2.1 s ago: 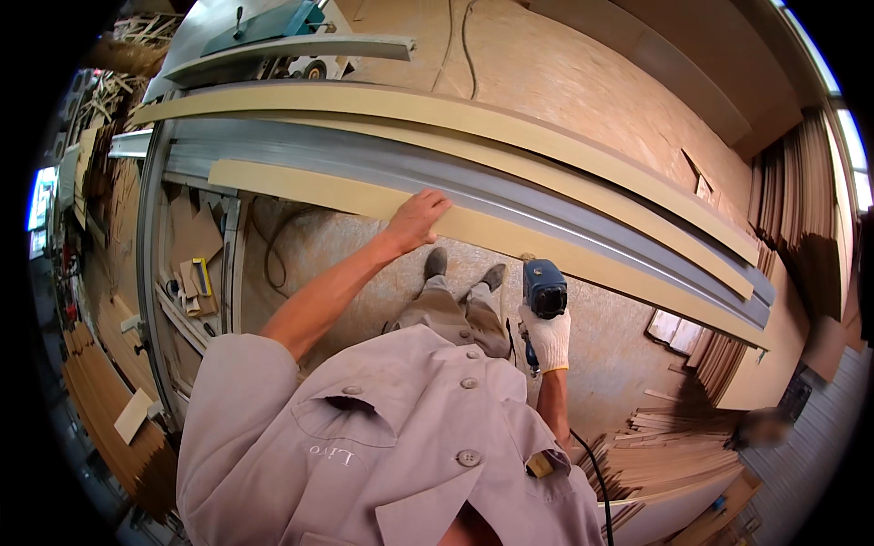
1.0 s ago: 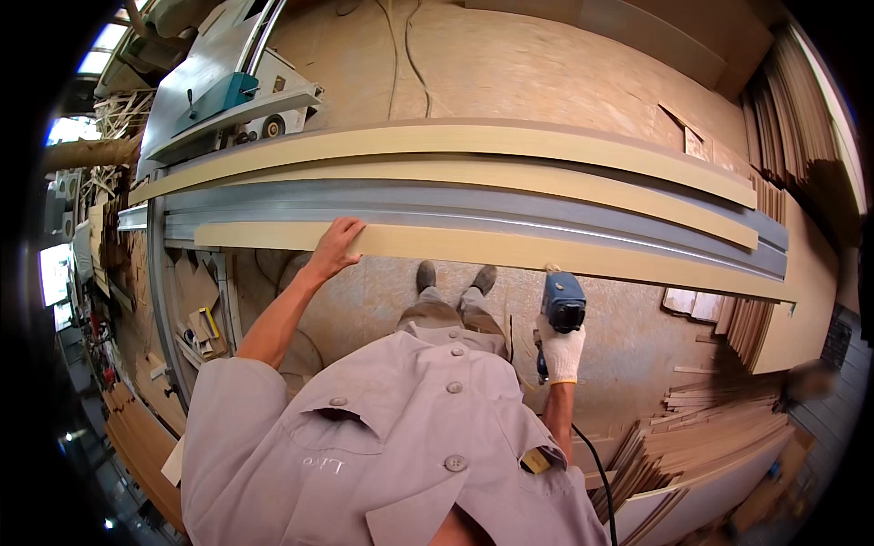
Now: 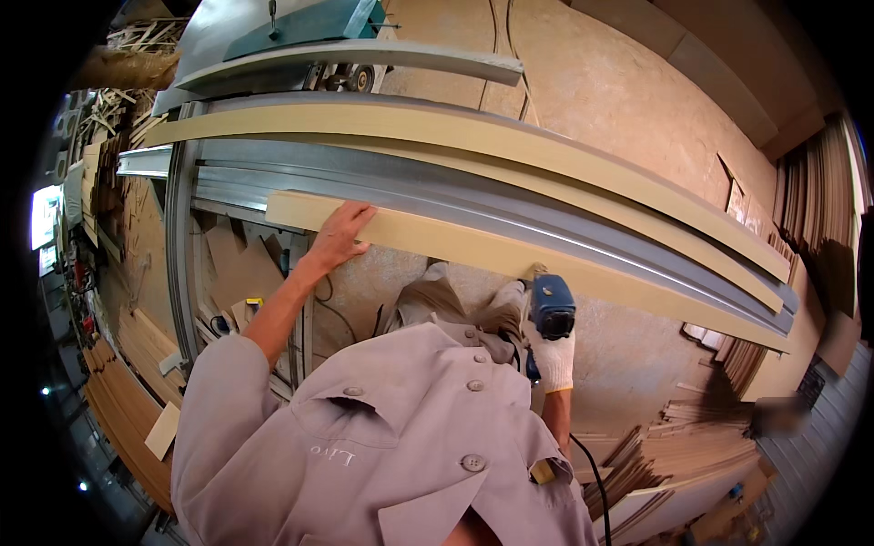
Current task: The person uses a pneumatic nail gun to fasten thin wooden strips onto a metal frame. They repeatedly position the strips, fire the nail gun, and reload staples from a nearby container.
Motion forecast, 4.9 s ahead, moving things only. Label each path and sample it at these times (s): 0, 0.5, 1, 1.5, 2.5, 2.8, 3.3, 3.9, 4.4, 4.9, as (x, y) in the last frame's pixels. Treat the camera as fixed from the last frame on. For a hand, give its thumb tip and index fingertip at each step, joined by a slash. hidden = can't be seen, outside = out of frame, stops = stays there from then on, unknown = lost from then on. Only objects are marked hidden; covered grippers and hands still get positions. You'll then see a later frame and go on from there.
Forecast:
blue nail gun: (550, 307) (497, 297) (496, 296) (494, 295) (546, 301) (571, 304) (608, 312) (519, 300) (520, 298) (549, 310)
left hand: (367, 243)/(378, 211) (362, 247)/(376, 213) (362, 248)/(375, 214) (362, 245)/(376, 212) (354, 242)/(368, 209) (348, 241)/(363, 208) (345, 238)/(360, 206) (361, 236)/(375, 204) (368, 236)/(381, 206) (353, 233)/(366, 203)
right hand: (526, 323)/(534, 325) (469, 314)/(484, 311) (469, 312)/(483, 312) (468, 310)/(481, 310) (523, 315)/(533, 316) (552, 320)/(559, 314) (589, 326)/(592, 327) (502, 319)/(508, 321) (499, 315)/(506, 311) (531, 321)/(536, 323)

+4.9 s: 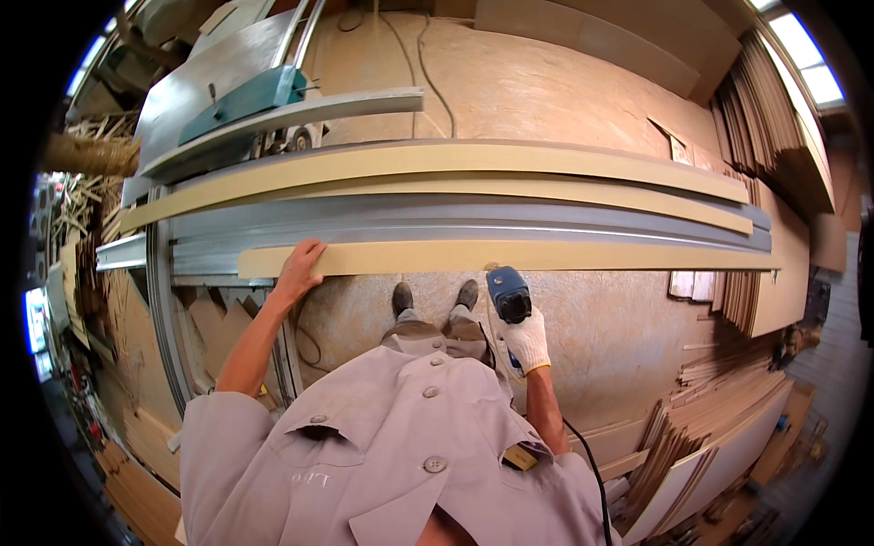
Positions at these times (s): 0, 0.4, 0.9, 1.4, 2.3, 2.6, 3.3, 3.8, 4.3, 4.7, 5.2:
blue nail gun: (508, 296) (545, 296) (552, 298) (413, 296) (319, 281) (327, 281) (383, 276) (422, 276) (370, 288) (343, 287) (404, 293)
left hand: (318, 276)/(323, 246) (310, 274)/(315, 243) (311, 273)/(317, 241) (289, 279)/(290, 248) (266, 283)/(266, 254) (266, 282)/(266, 254) stops
right hand: (493, 311)/(500, 313) (530, 313)/(537, 308) (528, 312)/(530, 316) (396, 318)/(407, 319) (307, 304)/(317, 300) (315, 305)/(326, 300) (371, 301)/(377, 299) (407, 298)/(413, 297) (358, 311)/(366, 306) (334, 311)/(344, 307) (391, 315)/(399, 309)

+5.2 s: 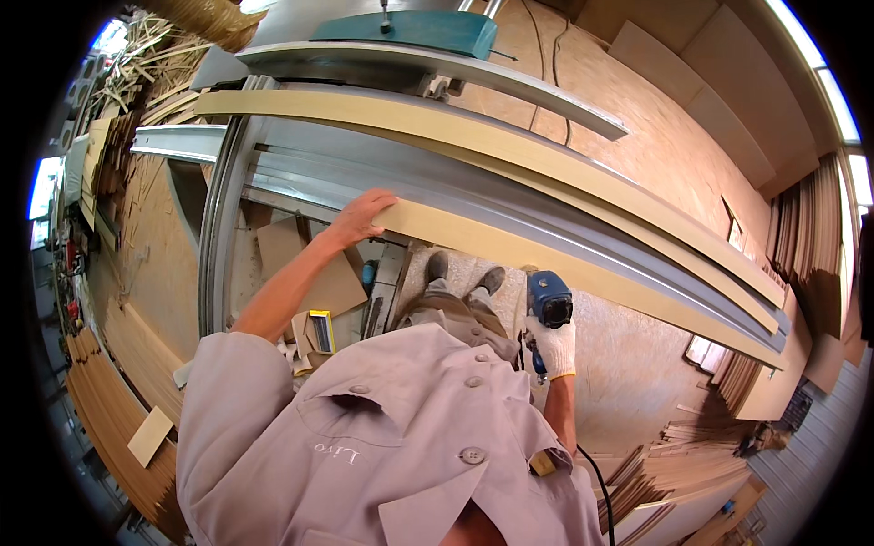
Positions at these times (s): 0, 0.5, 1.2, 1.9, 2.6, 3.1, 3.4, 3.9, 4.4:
blue nail gun: (548, 300) (583, 313) (497, 267) (421, 217) (418, 217) (423, 244) (426, 227) (456, 240) (438, 257)
left hand: (379, 229)/(394, 201) (378, 228)/(392, 200) (389, 233)/(399, 185) (396, 238)/(397, 184) (391, 237)/(390, 191) (383, 234)/(401, 200) (383, 234)/(400, 201) (379, 233)/(397, 201) (362, 219)/(368, 193)
right hand: (530, 317)/(537, 312) (561, 327)/(563, 325) (480, 291)/(486, 287) (404, 250)/(412, 242) (400, 248)/(409, 241) (408, 278)/(414, 268) (408, 257)/(414, 251) (438, 263)/(442, 261) (424, 279)/(430, 276)

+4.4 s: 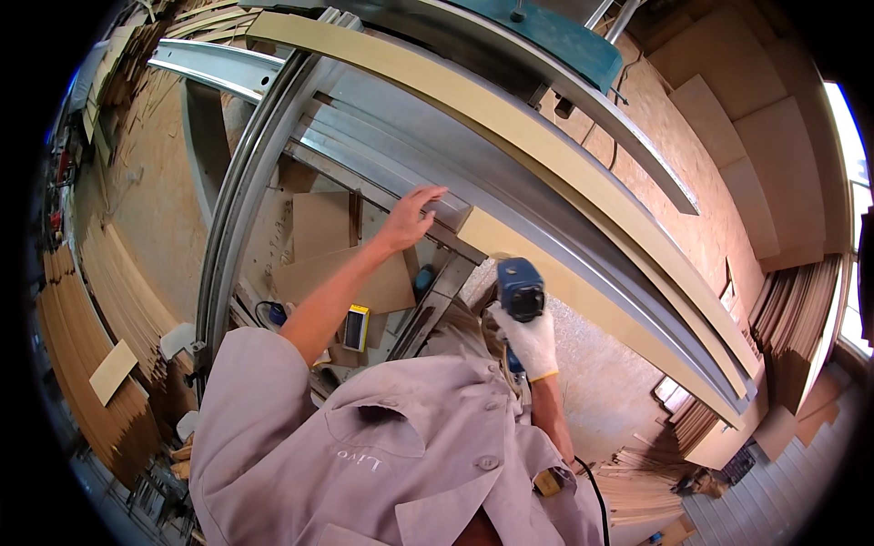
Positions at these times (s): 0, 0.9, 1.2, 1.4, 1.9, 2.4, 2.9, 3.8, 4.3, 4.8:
blue nail gun: (519, 291) (532, 298) (571, 326) (606, 353) (615, 415) (617, 424) (602, 427) (613, 446) stops
long thin wooden strip: (601, 188) (601, 188) (601, 188) (601, 188) (645, 227) (658, 271) (670, 275) (700, 349) (711, 365) (689, 359)
left hand: (430, 217)/(445, 192) (397, 232)/(403, 217) (465, 219)/(471, 199) (547, 208)/(570, 174) (553, 169)/(579, 153) (607, 283)/(610, 268) (635, 325)/(637, 296) (705, 393)/(702, 383) (715, 409)/(712, 401) (685, 371)/(678, 362)
right hand: (501, 310)/(504, 306) (514, 316)/(523, 309) (556, 341)/(561, 329) (593, 369)/(597, 356) (604, 416)/(602, 418) (609, 420)/(606, 423) (593, 422)/(589, 426) (607, 442)/(603, 443) stops

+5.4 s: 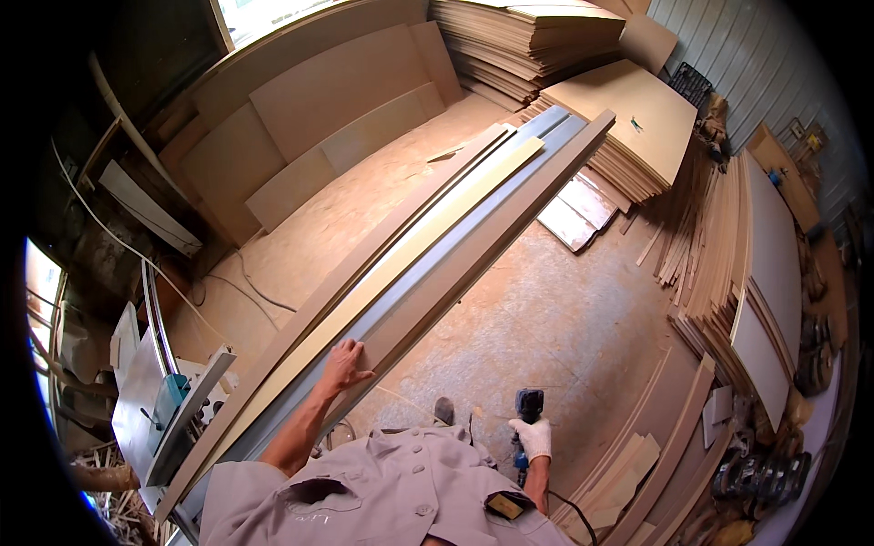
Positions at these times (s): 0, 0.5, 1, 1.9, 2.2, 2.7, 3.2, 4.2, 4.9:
blue nail gun: (529, 408) (522, 409) (517, 404) (485, 413) (499, 416) (481, 390) (482, 385) (457, 392) (484, 380)
long thin wooden strip: (444, 280) (405, 315) (447, 275) stops
long thin wooden strip: (393, 268) (393, 268) (337, 328) (420, 264) stops
long thin wooden strip: (362, 259) (362, 259) (362, 259) (362, 259) (248, 380) (228, 399) (236, 397) (254, 385) (240, 368)
left hand: (373, 376)/(360, 344) (375, 381)/(362, 351) (315, 382)/(298, 356) (304, 379)/(290, 363) (286, 353)/(289, 365) (261, 380)/(264, 391) (261, 416)/(251, 413) (267, 395)/(262, 386) (258, 363)/(259, 363)
right hand: (512, 422)/(516, 424) (507, 419)/(513, 421) (503, 416)/(509, 415) (471, 425)/(478, 421) (490, 433)/(498, 426) (476, 405)/(481, 400) (474, 398)/(481, 394) (450, 407)/(458, 410) (472, 390)/(478, 390)

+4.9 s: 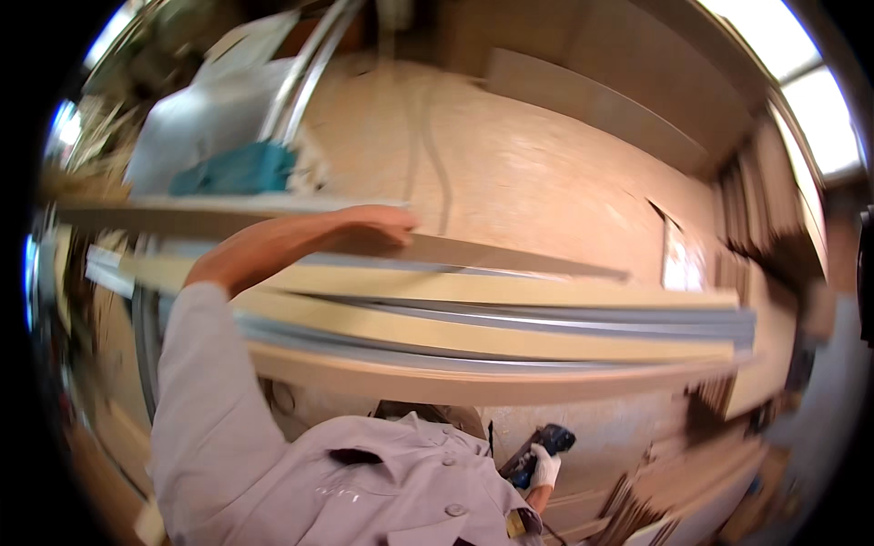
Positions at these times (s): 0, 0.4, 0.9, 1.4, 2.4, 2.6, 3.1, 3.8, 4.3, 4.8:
blue nail gun: (549, 444) (547, 452) (564, 452) (593, 443) (579, 461) (578, 461) (574, 460) (574, 456) (578, 459) (571, 469)
long thin wooden strip: (376, 242) (459, 231) (622, 253) (686, 356) (601, 337) (622, 306) (635, 308) (641, 363) (597, 379) (557, 364)
left hand: (393, 244)/(390, 239) (433, 247)/(412, 230) (518, 289)/(504, 245) (620, 414)/(623, 391) (541, 369)/(561, 318) (565, 333)/(568, 296) (603, 336)/(588, 310) (612, 384)/(596, 372) (555, 387)/(538, 382) (515, 366)/(495, 359)
right hand: (535, 442)/(536, 444) (534, 451)/(533, 454) (551, 450)/(549, 452) (580, 442)/(581, 442) (567, 460)/(565, 461) (566, 460)/(564, 461) (561, 459)/(559, 460) (560, 456)/(559, 457) (564, 458)/(563, 458) (559, 467)/(558, 470)

